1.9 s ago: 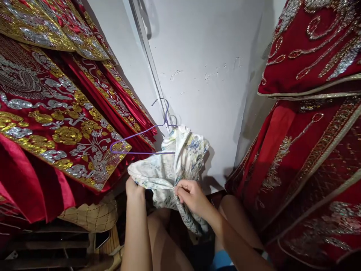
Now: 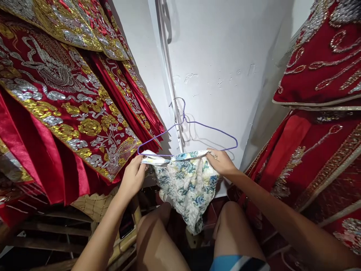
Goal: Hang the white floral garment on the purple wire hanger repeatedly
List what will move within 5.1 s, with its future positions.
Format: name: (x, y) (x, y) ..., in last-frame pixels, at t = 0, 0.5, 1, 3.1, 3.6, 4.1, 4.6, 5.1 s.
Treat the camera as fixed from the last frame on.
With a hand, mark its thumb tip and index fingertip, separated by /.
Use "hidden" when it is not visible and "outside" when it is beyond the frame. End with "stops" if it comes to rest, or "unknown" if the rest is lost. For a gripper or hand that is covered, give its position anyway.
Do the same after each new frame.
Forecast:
white floral garment: (186, 184) (182, 175) (189, 182) (162, 180) (177, 197) (174, 188) (175, 187) (183, 186)
purple wire hanger: (186, 137) (182, 137) (188, 133) hidden hidden (178, 144) stops
left hand: (145, 162)/(147, 167) (140, 152)/(139, 154) (152, 147)/(156, 147) unknown
right hand: (206, 155)/(210, 161) (202, 157)/(208, 163) (220, 151)/(226, 129) (219, 204)/(200, 186) (215, 190)/(206, 190) (194, 193)/(197, 202) (192, 195)/(194, 209) (193, 209)/(198, 224)

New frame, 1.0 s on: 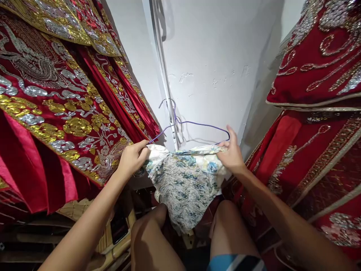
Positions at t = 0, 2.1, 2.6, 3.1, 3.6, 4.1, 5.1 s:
white floral garment: (185, 183) (158, 183) (173, 199) (170, 190) (171, 189) (179, 187) (177, 181)
purple wire hanger: (183, 133) hidden hidden (174, 144) (174, 147) stops
right hand: (215, 150)/(221, 129) (217, 205)/(196, 187) (212, 190)/(203, 191) (190, 194)/(194, 203) (188, 196)/(190, 211) (190, 210)/(195, 225) (176, 145)/(175, 153)

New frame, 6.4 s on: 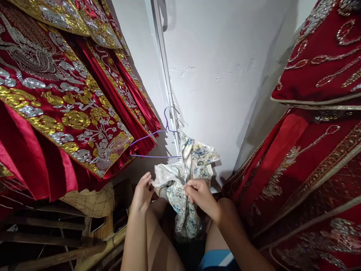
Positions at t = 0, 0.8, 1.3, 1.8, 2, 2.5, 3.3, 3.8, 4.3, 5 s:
white floral garment: (186, 181) (195, 220) (178, 220) (194, 205) (185, 214) (180, 209) (175, 186) (178, 186) (182, 197) (187, 170)
purple wire hanger: (164, 142) (164, 142) (164, 142) (164, 142) (164, 142) (164, 142) (164, 142) (164, 142) (182, 144) (174, 134)
left hand: (148, 177)/(146, 174) (184, 208)/(177, 212) (183, 204)/(184, 195) (171, 212)/(169, 221) (176, 207)/(170, 219) (164, 202)/(155, 209) (138, 167)/(139, 166) (131, 178)/(131, 183) (149, 152)/(152, 146) (140, 143)/(142, 142)
right hand: (184, 188)/(188, 197) (213, 205)/(224, 214) (178, 218)/(180, 216) (218, 178)/(211, 184) (201, 212)/(192, 197) (193, 183)/(201, 185) (190, 155)/(195, 162) (194, 153)/(201, 161) (190, 166)/(191, 164) (214, 143)/(217, 146)

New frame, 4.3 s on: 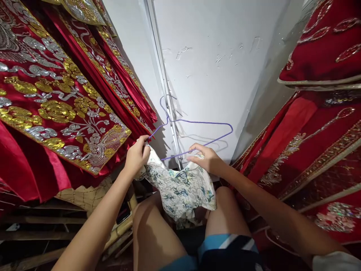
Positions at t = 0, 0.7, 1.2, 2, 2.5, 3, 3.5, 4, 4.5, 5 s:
white floral garment: (182, 190) (186, 162) (182, 167) (149, 210) (169, 177) (176, 166) (175, 165) (173, 162) (179, 157) (174, 158)
purple wire hanger: (179, 135) (171, 125) (166, 127) (103, 169) (135, 140) (155, 121) (166, 124) stops
left hand: (145, 146)/(148, 139) (135, 137)/(137, 135) (141, 140)/(140, 141) (123, 118)/(137, 140) unknown
right hand: (189, 159)/(190, 156) (214, 133)/(217, 136) (221, 133)/(207, 137) (178, 159)/(173, 152) (226, 132)/(219, 137) unknown

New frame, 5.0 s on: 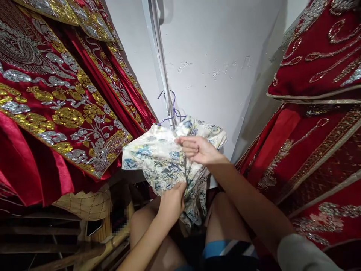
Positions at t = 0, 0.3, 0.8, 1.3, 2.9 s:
white floral garment: (176, 162) (172, 163) (178, 166) (178, 158) (176, 186)
left hand: (178, 194)/(185, 195) (178, 179)/(179, 176) (174, 135)/(172, 141) (120, 154)/(124, 149) (153, 191)/(144, 200)
right hand: (180, 138)/(178, 142) (178, 135)/(177, 144) (175, 143)/(177, 155) (176, 171)/(179, 186) (181, 143)/(175, 134)

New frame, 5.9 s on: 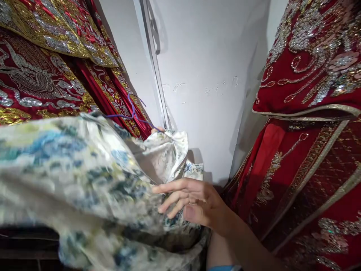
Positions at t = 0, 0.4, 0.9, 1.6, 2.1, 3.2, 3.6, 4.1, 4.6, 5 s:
white floral garment: (118, 192) (158, 194) (167, 188) (166, 188) (167, 188) (174, 187) (173, 187) (173, 173) (184, 195) (186, 243)
right hand: (180, 216)/(159, 191) (206, 199)/(192, 201) (188, 193)/(189, 205) (186, 196)/(187, 207) (187, 196)/(191, 209) (169, 144)/(172, 152) (172, 148)/(177, 155) (171, 181)/(176, 187) (193, 197)/(201, 207) (183, 202)/(176, 208)

